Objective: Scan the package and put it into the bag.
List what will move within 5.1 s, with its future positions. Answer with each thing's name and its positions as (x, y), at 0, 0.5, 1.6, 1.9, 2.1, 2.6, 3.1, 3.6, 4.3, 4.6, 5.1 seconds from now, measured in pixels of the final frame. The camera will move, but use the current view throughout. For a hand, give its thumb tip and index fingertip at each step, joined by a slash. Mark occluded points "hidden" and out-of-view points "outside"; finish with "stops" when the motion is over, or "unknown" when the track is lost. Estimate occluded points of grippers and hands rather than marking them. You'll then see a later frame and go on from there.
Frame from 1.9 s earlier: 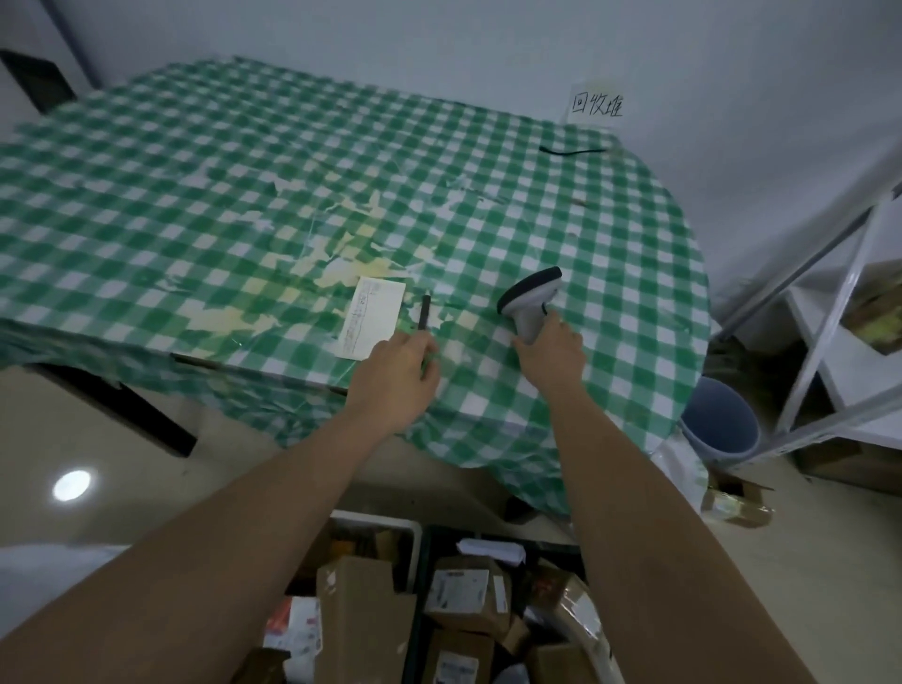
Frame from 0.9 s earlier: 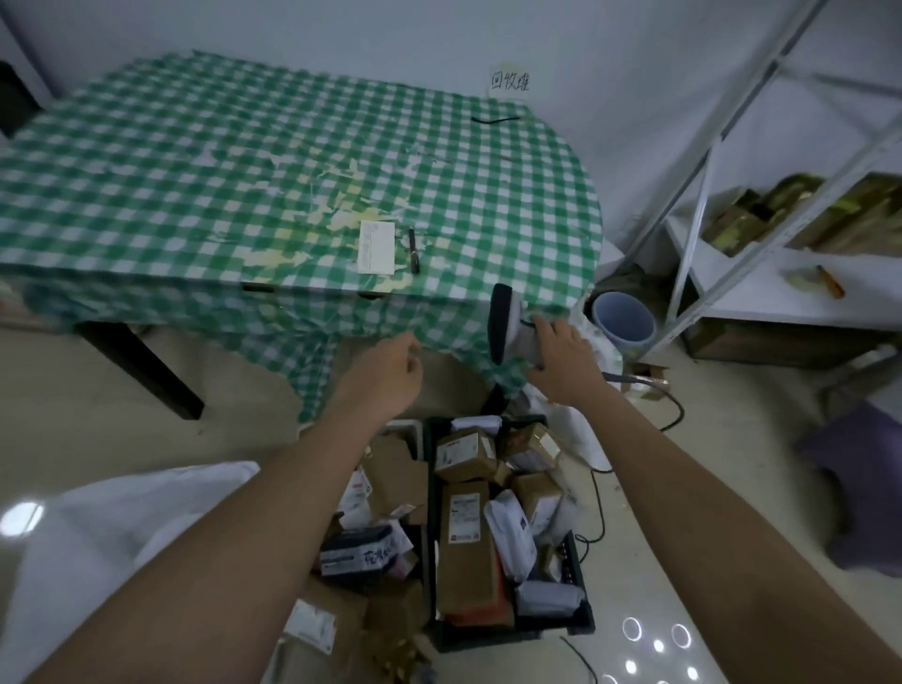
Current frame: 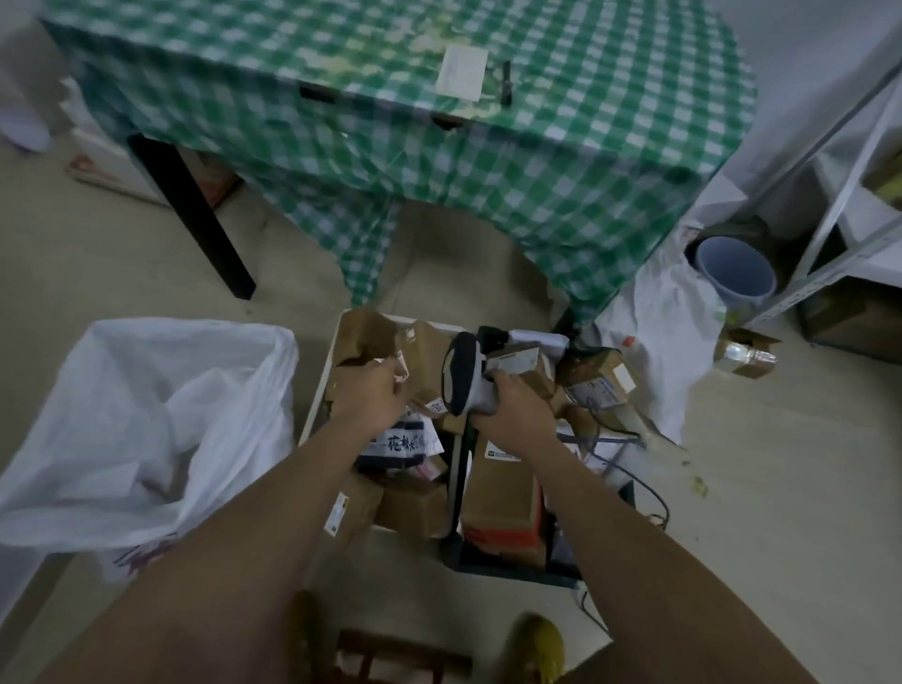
gray and black barcode scanner: (467, 377) (436, 402) (438, 408) (430, 414) (421, 415) (442, 398) (475, 404) (444, 414) (415, 459) (406, 454) (292, 396)
black box marked 5-1: (395, 443) (402, 437) (379, 417) (362, 400) (354, 404) (395, 411) (415, 405) (398, 434) (369, 406) (355, 404) (134, 412)
left hand: (401, 380)/(401, 374) (414, 479)/(400, 417) (351, 434)/(327, 413) (297, 425)/(296, 413) (287, 433)/(306, 427) (348, 456)/(340, 416) (398, 461)/(377, 428) (385, 459)/(371, 432) (362, 437)/(343, 416) (346, 434)/(325, 412) (141, 435)/(98, 431)
right hand: (465, 414)/(482, 383) (429, 424)/(441, 423) (424, 424)/(426, 432) (412, 431)/(421, 426) (399, 430)/(412, 417) (424, 409)/(431, 409) (435, 417)/(458, 404) (426, 430)/(437, 420) (404, 476)/(416, 490) (394, 475)/(400, 475) (290, 420)/(295, 413)

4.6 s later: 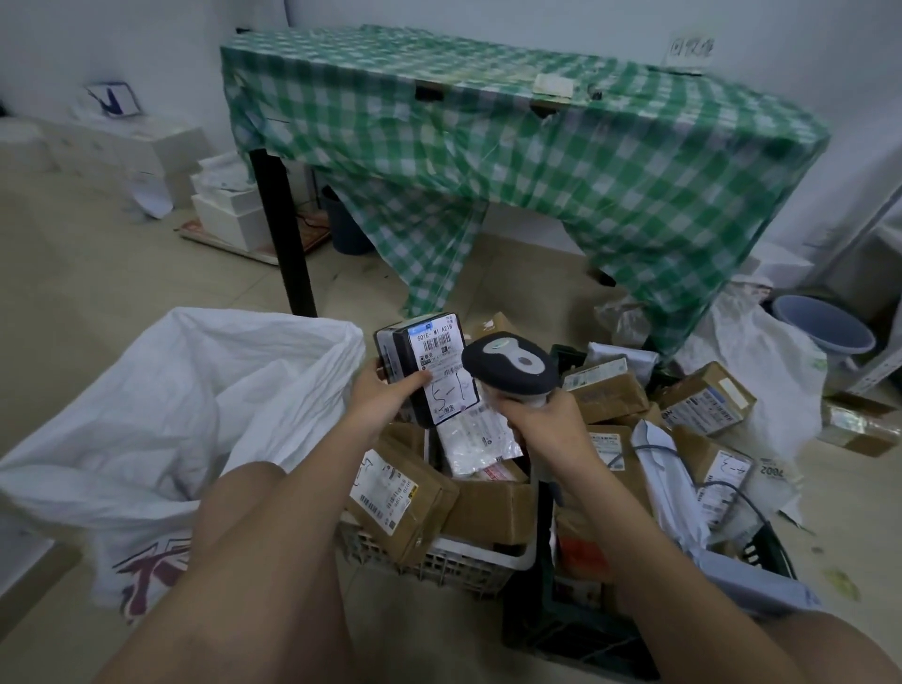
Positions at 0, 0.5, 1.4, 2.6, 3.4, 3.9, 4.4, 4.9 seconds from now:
gray and black barcode scanner: (512, 371) (374, 320) (438, 421) (531, 381) (542, 363) (510, 402) (507, 402) (436, 362)
black box marked 5-1: (430, 369) (183, 353) hidden hidden hidden hidden hidden hidden
brown box marked 5-2: (396, 498) (396, 498) (399, 493) (467, 444) (461, 424) (441, 378) (440, 380) (342, 353)
left hand: (428, 372)/(403, 356) (201, 356)/(157, 350) (391, 444)/(367, 444) (417, 426)/(404, 415) (440, 447)/(421, 427) (441, 412)/(420, 395) (443, 414)/(417, 397) (336, 384)/(307, 374)
right hand: (493, 400)/(502, 398) (367, 350)/(374, 342) (435, 448)/(443, 444) (503, 397)/(523, 384) (524, 380)/(538, 374) (494, 426)/(504, 430) (496, 427)/(511, 441) (426, 385)/(432, 383)

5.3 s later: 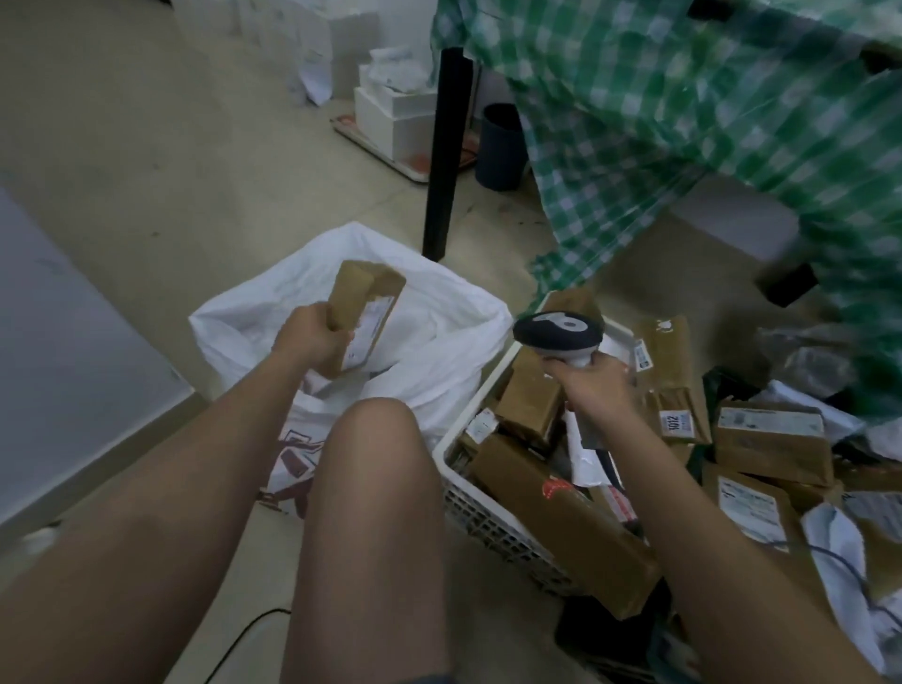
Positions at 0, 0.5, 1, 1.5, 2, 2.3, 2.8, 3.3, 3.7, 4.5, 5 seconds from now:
gray and black barcode scanner: (560, 337) (644, 381) (735, 460) (763, 467) (742, 444) (687, 435) (695, 415) (741, 422) (709, 406) (624, 324) (645, 358)
brown box marked 5-2: (359, 317) (384, 365) stops
long brown cardboard box: (564, 522) (564, 522) (560, 518) (564, 520) (590, 475) (601, 477) (604, 443) (604, 401) (587, 385) (519, 314) (552, 350)
left hand: (353, 330)/(332, 309) (506, 381)/(501, 357) (592, 605)/(637, 533) (594, 584)/(631, 515) (578, 425)/(550, 392) (558, 392)/(565, 385) (661, 392)/(569, 367) (595, 355)/(561, 350) (574, 343)/(556, 346) (507, 320)/(499, 318) (498, 312)/(448, 302)
right hand: (545, 356)/(554, 356) (622, 396)/(635, 391) (707, 480)/(722, 491) (731, 483)/(743, 493) (710, 451)/(730, 453) (649, 465)/(659, 435) (628, 461)/(668, 406) (695, 436)/(729, 411) (669, 422)/(699, 399) (574, 387)/(635, 315) (608, 415)/(653, 340)

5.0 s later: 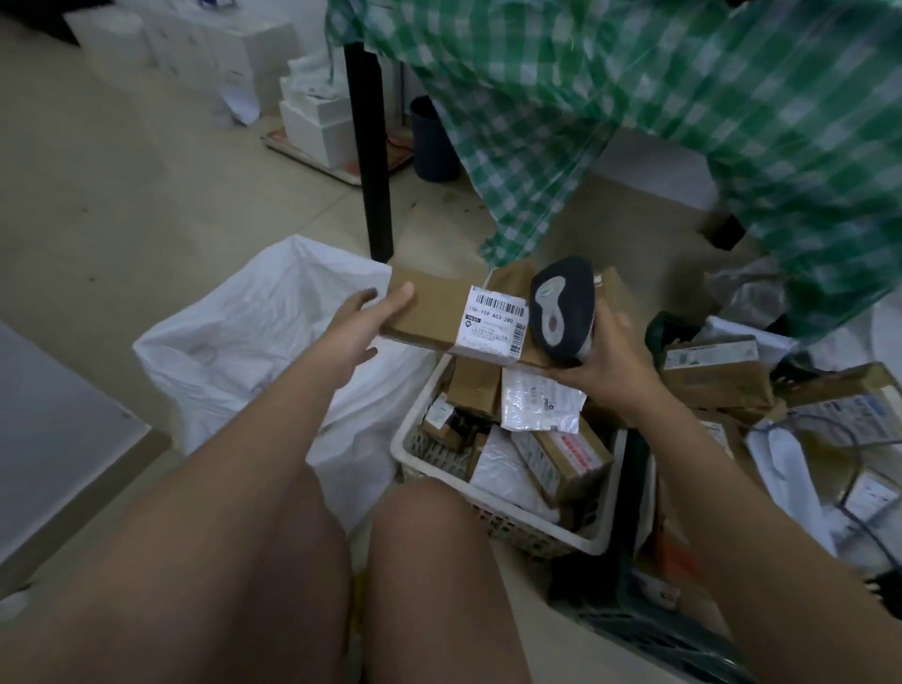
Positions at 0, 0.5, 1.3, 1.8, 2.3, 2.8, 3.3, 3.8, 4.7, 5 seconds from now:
gray and black barcode scanner: (564, 312) (591, 321) (579, 365) (554, 343) (489, 329) (511, 341) (558, 355) (548, 357) (502, 334) (472, 359)
long brown cardboard box: (482, 322) (511, 358) (504, 332) (456, 315) (311, 343) (319, 344) stops
white bubble mailer: (541, 401) (541, 401) (541, 401) (541, 401) (541, 401) (541, 401) (479, 439) (476, 395) (425, 341) (416, 317)
left hand: (413, 290)/(373, 290) (455, 362)/(424, 327) (449, 352)/(407, 317) (404, 343)/(360, 313) (282, 386)/(272, 364) (394, 356)/(397, 345) (469, 446)/(480, 389) (468, 382)/(461, 364) (390, 335)/(407, 328) (387, 330)/(391, 320)
right hand: (537, 373)/(570, 293) (573, 362)/(594, 308) (561, 395)/(573, 406) (532, 369)/(544, 375) (477, 355)/(492, 362) (501, 364)/(511, 372) (541, 379)/(549, 386) (531, 379)/(540, 391) (479, 350)/(492, 352) (458, 383)/(469, 384)

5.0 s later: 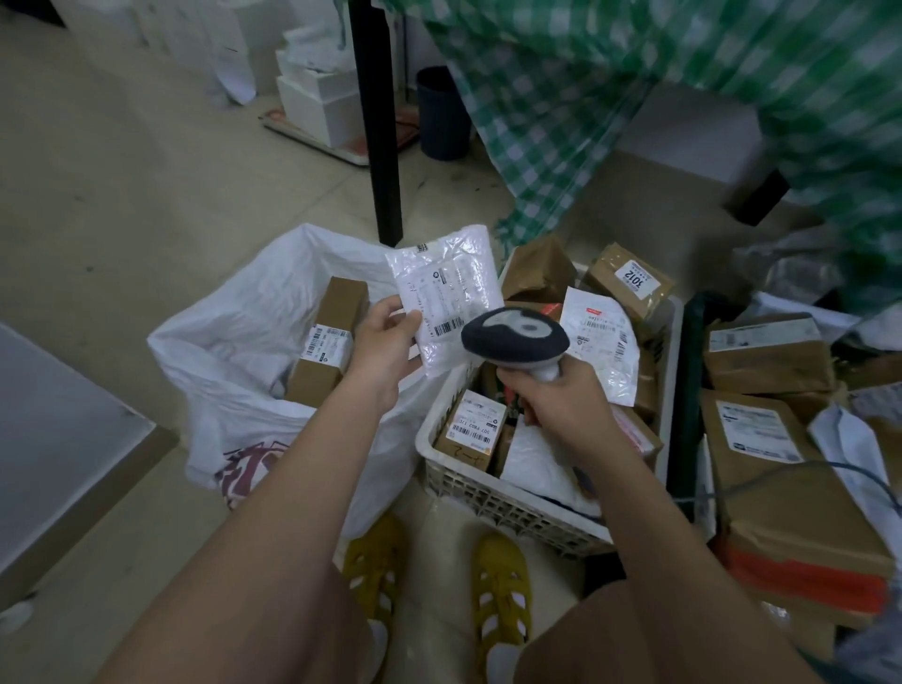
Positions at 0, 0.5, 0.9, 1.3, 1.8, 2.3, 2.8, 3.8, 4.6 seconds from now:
gray and black barcode scanner: (516, 343) (520, 358) (518, 360) (517, 348) (505, 334) (588, 336) (701, 350) (593, 304) (552, 349)
white bubble mailer: (447, 296) (442, 285) (441, 287) (413, 286) (318, 342) (306, 367) stops
white mailer with red logo: (599, 343) (599, 343) (599, 343) (599, 343) (599, 343) (599, 343) (610, 358) (502, 366) (471, 337)
left hand: (414, 312)/(418, 300) (409, 312)/(412, 303) (407, 314)/(410, 302) (383, 313)/(385, 300) (326, 356)/(290, 334) (506, 363)/(499, 346) (586, 340)/(566, 330) (462, 343)/(463, 338) (436, 329)/(431, 324)
right hand: (501, 370)/(513, 371) (509, 388)/(528, 409) (513, 397)/(534, 415) (508, 383)/(523, 397) (496, 366)/(507, 375) (567, 359)/(577, 366) (668, 363)/(673, 366) (541, 341)/(565, 332) (536, 376)/(548, 396)

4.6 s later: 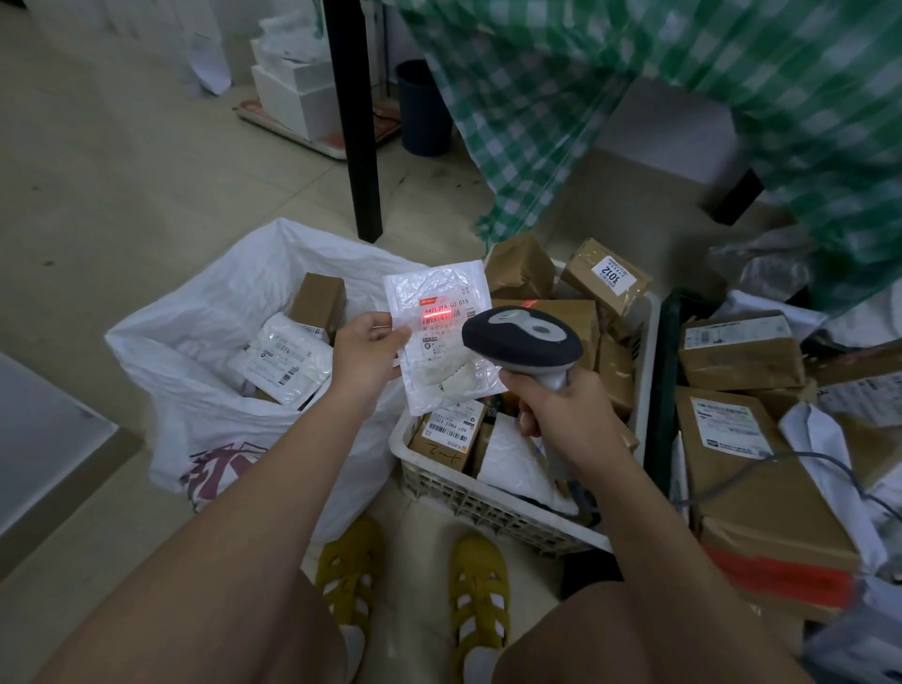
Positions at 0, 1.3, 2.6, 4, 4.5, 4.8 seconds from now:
gray and black barcode scanner: (523, 346) (498, 325) (700, 338) (504, 363) (520, 328) (486, 355)
white mailer with red logo: (445, 334) (291, 345) stops
brown box labeled 3012: (606, 279) (606, 279) (608, 277) (440, 404) (435, 379) (414, 373)
left hand: (408, 325)/(403, 321) (352, 346)/(344, 329) (637, 305)/(585, 243) (443, 385)/(386, 375) (407, 341)/(394, 318) (366, 350)/(349, 328)
right hand: (507, 373)/(519, 394) (484, 347)/(496, 360) (670, 342)/(676, 351) (480, 386)/(502, 375) (499, 350)/(515, 344) (476, 383)/(485, 374)

